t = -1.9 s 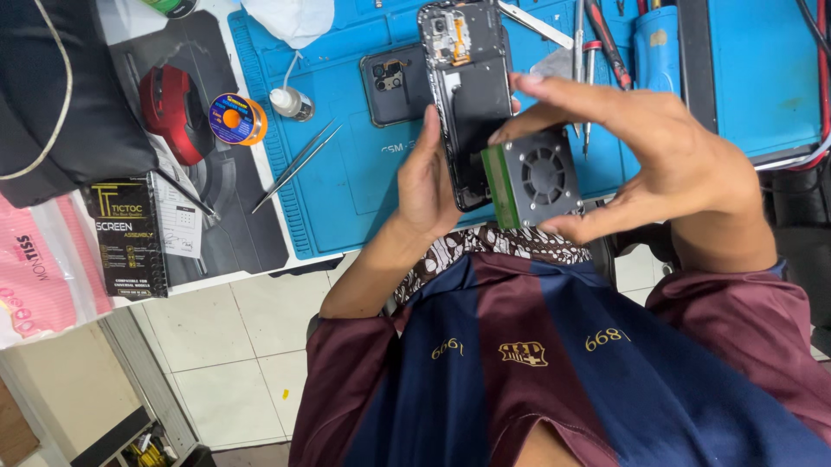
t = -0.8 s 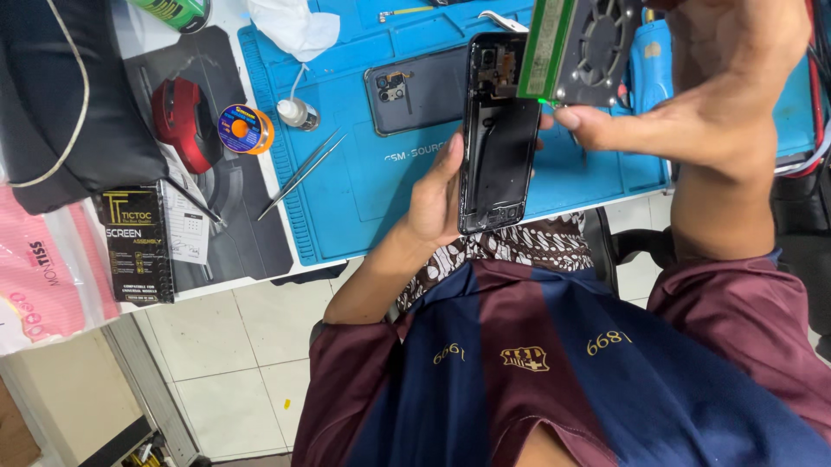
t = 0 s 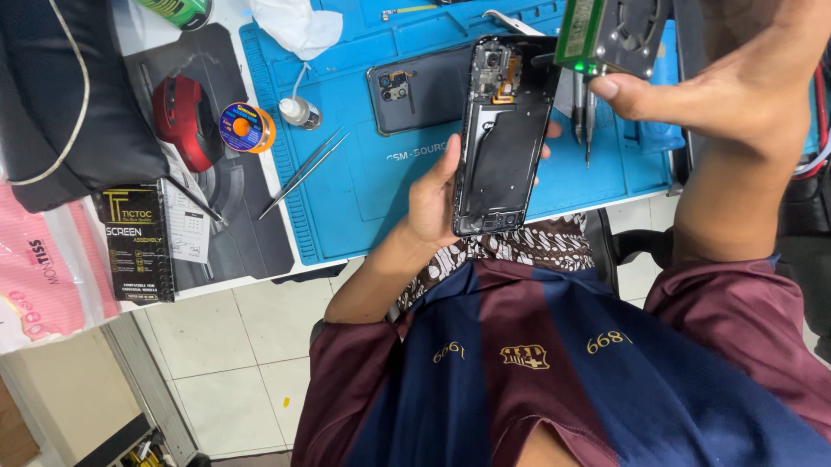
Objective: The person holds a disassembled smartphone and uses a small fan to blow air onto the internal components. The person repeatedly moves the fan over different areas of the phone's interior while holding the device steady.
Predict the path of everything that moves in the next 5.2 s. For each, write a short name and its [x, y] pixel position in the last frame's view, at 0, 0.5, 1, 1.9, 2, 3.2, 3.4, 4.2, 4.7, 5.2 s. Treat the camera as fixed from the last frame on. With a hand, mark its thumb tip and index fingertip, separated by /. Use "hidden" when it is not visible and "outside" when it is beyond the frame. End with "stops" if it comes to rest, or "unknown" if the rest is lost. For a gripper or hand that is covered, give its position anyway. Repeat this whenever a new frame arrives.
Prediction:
small green and black fan: [614, 29] [587, 138] [547, 229] [516, 255] [530, 220] [544, 192] [589, 81] [595, 67] [534, 210] [536, 188]
left hand: [453, 131]/[527, 119] [435, 129]/[509, 125] [455, 159]/[521, 129] [448, 157]/[515, 129] [452, 156]/[509, 126] [459, 160]/[498, 118] [464, 169]/[503, 125] [462, 158]/[498, 116] [463, 156]/[497, 119] [466, 158]/[504, 121]
right hand: [625, 85]/outside [588, 195]/outside [574, 275]/[603, 107] [544, 296]/[528, 165] [552, 267]/[582, 100] [563, 233]/[608, 47] [560, 167]/outside [561, 157]/outside [563, 245]/[560, 54] [563, 224]/[632, 19]

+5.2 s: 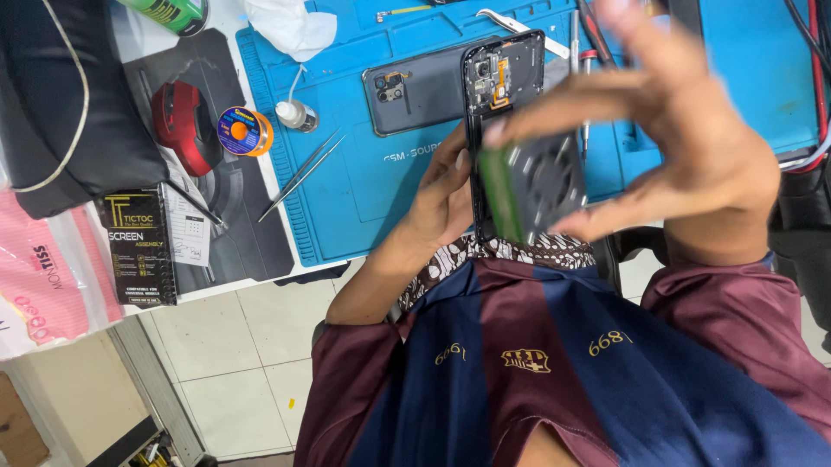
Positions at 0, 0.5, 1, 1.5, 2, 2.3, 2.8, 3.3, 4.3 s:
disassembled black smartphone: [504, 135] [504, 139] [467, 120] [517, 142] [512, 149] [483, 125] [510, 147] [510, 147] [499, 141]
small green and black fan: [532, 187] [598, 54] [580, 145] [547, 179] [572, 122] [552, 240] [635, 53] [641, 48] [607, 205]
left hand: [464, 157]/[503, 118] [455, 156]/[517, 118] [408, 134]/[499, 92] [466, 158]/[518, 121] [461, 157]/[520, 125] [425, 139]/[509, 113] [445, 135]/[534, 133] [443, 131]/[539, 128] [433, 121]/[522, 117]
right hand: [562, 222]/[623, 15] [590, 127]/outside [589, 198]/outside [578, 224]/[643, 1] [574, 186]/outside [583, 278]/[587, 98] [615, 120]/outside [631, 105]/[696, 22] [634, 248]/[697, 47]

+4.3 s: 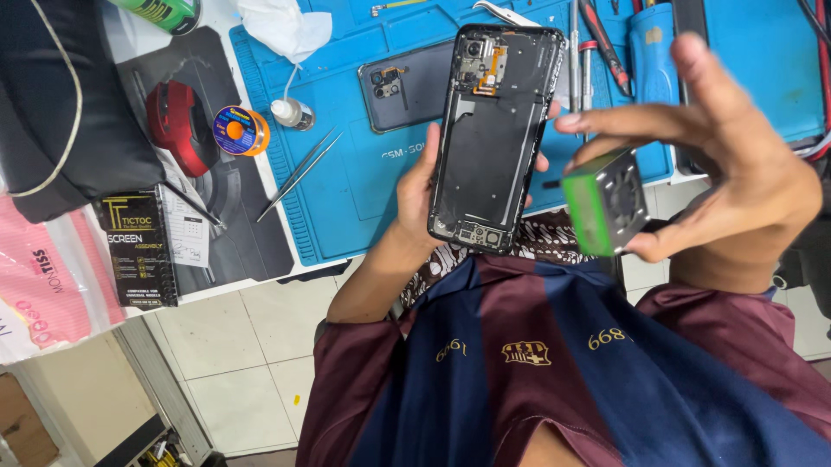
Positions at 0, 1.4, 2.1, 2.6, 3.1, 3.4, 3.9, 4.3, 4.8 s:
small green and black fan: [605, 202] [585, 236] [589, 199] [666, 103] [565, 195] [614, 42] [549, 185] [573, 62] [542, 109]
left hand: [428, 118]/[519, 112] [425, 116]/[515, 106] [428, 115]/[512, 117] [433, 121]/[520, 114] [453, 138]/[499, 109] [458, 143]/[511, 111] [461, 137]/[497, 103] [464, 143]/[513, 109] [443, 131]/[496, 104]
right hand: [634, 245]/[697, 39] [604, 275]/[594, 138] [606, 238]/[624, 80] [636, 176]/[681, 36] [599, 231]/[637, 30] [597, 118]/outside [577, 218]/[587, 19] [573, 135]/outside [547, 165]/outside

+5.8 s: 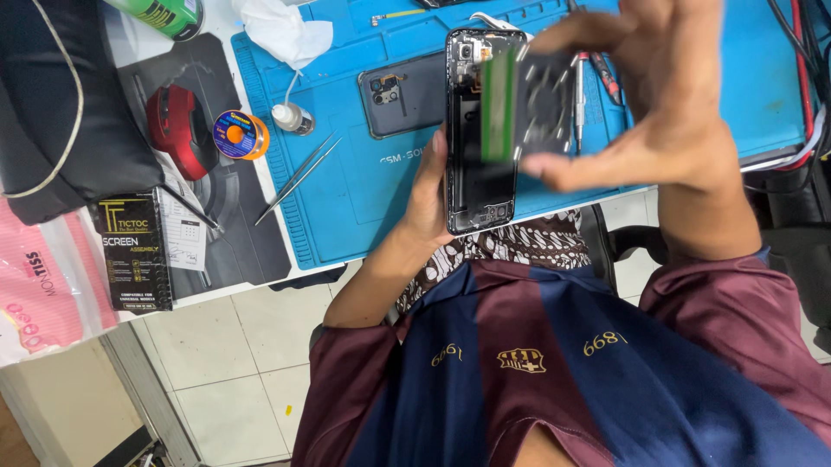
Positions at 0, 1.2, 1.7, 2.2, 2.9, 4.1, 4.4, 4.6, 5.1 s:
disassembled black smartphone: [484, 131] [487, 131] [488, 130] [489, 130] [491, 130] [481, 129] [469, 129] [451, 133] [390, 51]
small green and black fan: [528, 106] [531, 96] [513, 165] [524, 137] [541, 96] [515, 152] [491, 183] [471, 157] [392, 32]
left hand: [434, 132]/[489, 111] [438, 128]/[499, 120] [439, 130]/[505, 124] [439, 132]/[501, 120] [440, 131]/[496, 113] [431, 126]/[502, 120] [416, 131]/[476, 119] [398, 132]/[461, 116] [338, 64]/[396, 43]
right hand: [528, 164]/outside [542, 149]/outside [531, 204]/[555, 14] unknown

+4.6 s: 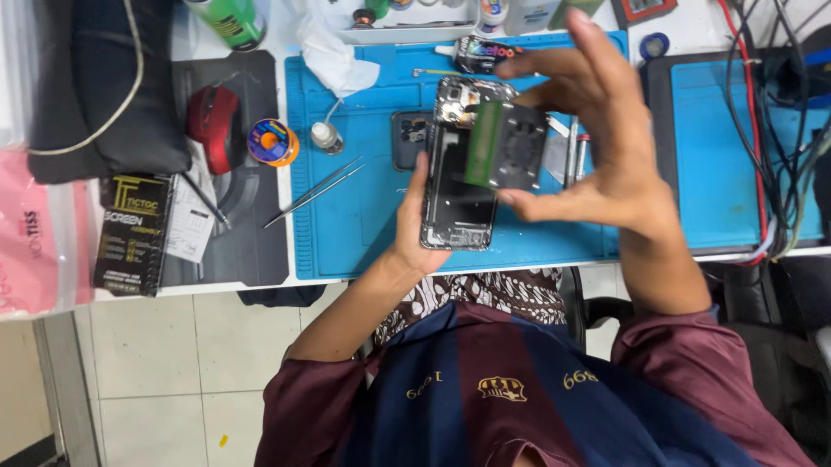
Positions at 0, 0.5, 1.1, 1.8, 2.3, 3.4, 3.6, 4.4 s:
disassembled black smartphone: [466, 163] [429, 90] [437, 91] [436, 99] [438, 106] [443, 111] [437, 102] [436, 100]
small green and black fan: [506, 148] [455, 57] [472, 35] [478, 36] [469, 43] [499, 31] [440, 107] [478, 132]
left hand: [422, 153]/[477, 151] [384, 89]/[436, 85] [397, 87]/[438, 83] [400, 84]/[452, 84] [408, 86]/[455, 88] [415, 85]/[463, 93] [404, 81]/[450, 86] [402, 73]/[454, 72]
right hand: [498, 199]/[569, 17] [450, 104]/outside [450, 93]/outside [459, 92]/outside [451, 97]/outside [461, 86]/outside [414, 151]/[480, 48] [453, 168]/[539, 75]

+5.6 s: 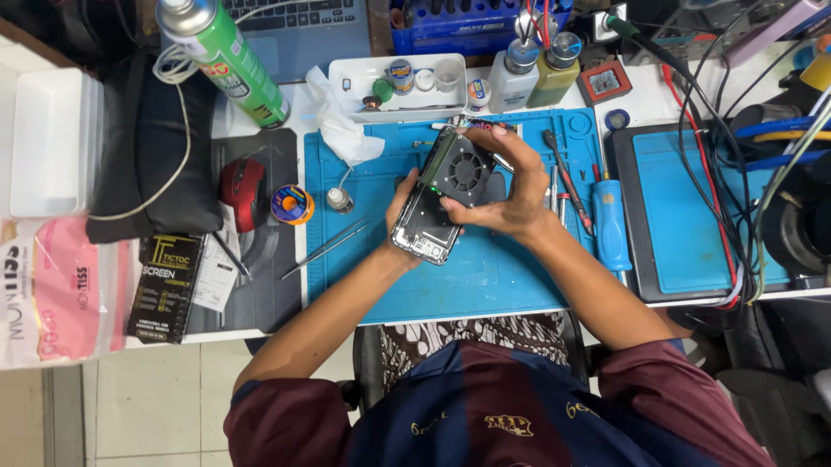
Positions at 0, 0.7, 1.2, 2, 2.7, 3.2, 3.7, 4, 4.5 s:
disassembled black smartphone: [440, 195] [446, 188] [450, 192] [444, 185] [445, 189] [448, 182] [448, 196] [429, 175] [446, 170]
small green and black fan: [460, 169] [478, 148] [499, 130] [492, 142] [465, 173] [432, 238] [500, 140] [497, 143] [461, 206]
left hand: [412, 170]/[456, 176] [417, 165]/[464, 175] [422, 169]/[470, 180] [416, 163]/[458, 171] [417, 170]/[456, 174] [417, 168]/[469, 172] [420, 168]/[470, 179] [393, 153]/[451, 155] [406, 163]/[457, 156]
right hand: [436, 200]/[496, 124] [449, 181]/[515, 106] [467, 163]/[543, 85] [465, 180]/[541, 101] [443, 210]/[508, 131] [424, 269]/[459, 200] [469, 168]/[553, 92] [466, 170]/[546, 98] [449, 236]/[496, 161]

